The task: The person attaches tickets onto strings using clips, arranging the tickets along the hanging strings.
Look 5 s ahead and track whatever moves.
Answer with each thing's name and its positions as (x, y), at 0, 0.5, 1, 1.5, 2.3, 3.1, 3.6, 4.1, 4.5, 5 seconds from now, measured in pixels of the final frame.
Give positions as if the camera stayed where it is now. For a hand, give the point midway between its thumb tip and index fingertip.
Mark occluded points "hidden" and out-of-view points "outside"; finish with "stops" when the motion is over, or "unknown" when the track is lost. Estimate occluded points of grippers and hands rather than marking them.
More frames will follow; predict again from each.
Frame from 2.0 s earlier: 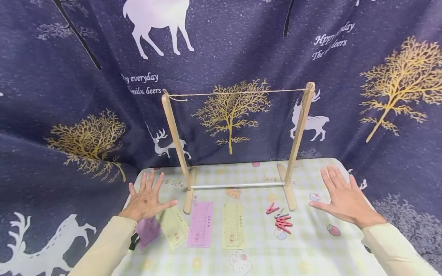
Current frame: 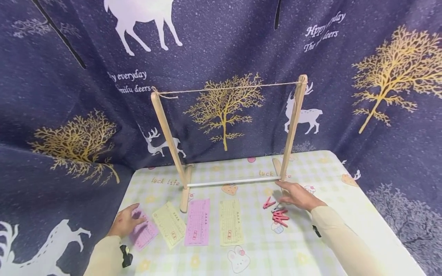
pink paper ticket: (143, 228) (143, 228) (142, 227) (142, 227) (143, 221) (148, 204) (155, 193) (162, 186) (168, 179) (175, 167)
red clothespin: (268, 203) (268, 203) (268, 203) (267, 203) (267, 200) (267, 191) (269, 184) (268, 176) (267, 170) (259, 159)
left hand: (139, 213) (131, 218) (130, 224) (130, 222) (124, 209) (135, 193) (142, 183) (149, 175) (154, 169) (161, 157)
right hand: (278, 192) (272, 196) (268, 199) (267, 200) (269, 197) (269, 189) (271, 182) (269, 173) (267, 167) (261, 155)

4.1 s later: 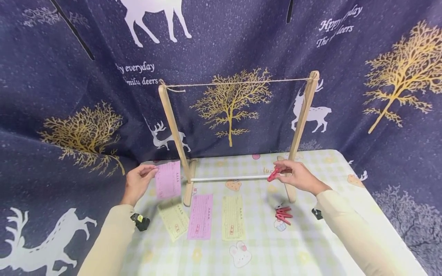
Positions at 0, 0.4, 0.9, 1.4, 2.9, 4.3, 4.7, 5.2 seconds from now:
pink paper ticket: (168, 180) (174, 174) (182, 162) (184, 152) (184, 118) (186, 110) stops
red clothespin: (274, 174) (274, 168) (266, 157) (264, 143) (238, 95) (212, 77) (195, 74) (185, 75)
left hand: (154, 169) (160, 163) (167, 151) (167, 140) (166, 105) (166, 93) stops
right hand: (274, 171) (272, 165) (267, 152) (263, 138) (236, 87) (207, 70) (191, 68) (179, 69)

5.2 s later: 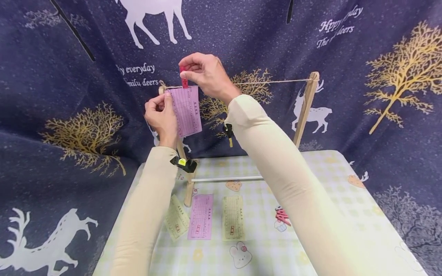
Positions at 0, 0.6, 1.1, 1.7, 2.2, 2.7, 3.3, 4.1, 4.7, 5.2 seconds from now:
left hand: (166, 94) (168, 93) (167, 95) (167, 94) (167, 93) (167, 94) (166, 99) (174, 130) (182, 161) (176, 186)
right hand: (179, 70) (178, 74) (177, 77) (177, 79) (175, 78) (177, 77) (197, 76) (241, 130) (266, 161) (278, 183)

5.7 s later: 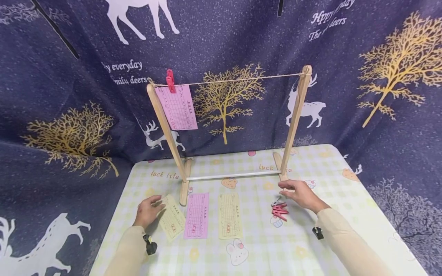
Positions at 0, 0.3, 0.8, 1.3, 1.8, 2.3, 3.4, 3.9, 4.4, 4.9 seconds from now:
yellow paper ticket: (170, 218) (170, 218) (169, 216) (170, 216) (169, 208) (176, 199) (186, 182) (190, 178) (192, 171) (194, 169)
gray clothespin: (276, 202) (276, 202) (276, 202) (275, 201) (275, 197) (278, 194) (282, 185) (280, 181) (278, 172) (275, 163)
left hand: (160, 202) (155, 208) (155, 209) (153, 209) (153, 198) (160, 187) (173, 173) (178, 168) (180, 159) (183, 150)
right hand: (279, 189) (281, 195) (281, 199) (280, 200) (279, 195) (280, 193) (281, 184) (280, 178) (278, 169) (276, 160)

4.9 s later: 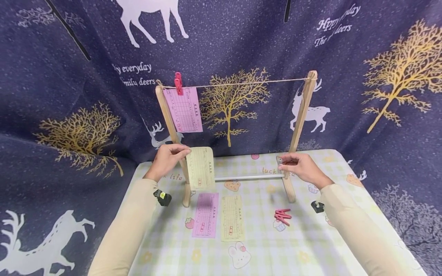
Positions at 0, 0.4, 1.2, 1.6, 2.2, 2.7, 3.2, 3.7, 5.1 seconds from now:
yellow paper ticket: (201, 169) (203, 160) (205, 142) (205, 136) (208, 125) (210, 120) (213, 113) stops
gray clothespin: (280, 166) (276, 157) (271, 140) (267, 132) (263, 119) (256, 108) (248, 93) (237, 83) (215, 82)
left hand: (188, 151) (190, 143) (191, 125) (192, 118) (194, 106) (194, 99) (196, 92) stops
right hand: (280, 163) (276, 155) (270, 137) (267, 129) (262, 115) (256, 103) (247, 86) (234, 75) (210, 74)

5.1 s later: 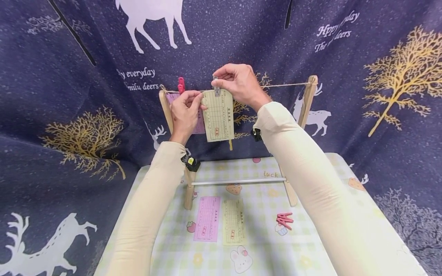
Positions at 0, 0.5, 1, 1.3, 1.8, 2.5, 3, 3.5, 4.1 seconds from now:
left hand: (201, 94) (202, 94) (201, 94) (200, 95) (197, 104) (201, 132) (200, 155) (203, 176) (205, 193)
right hand: (212, 79) (212, 80) (212, 82) (215, 81) (235, 90) (268, 139) (279, 164) (283, 182) (287, 199)

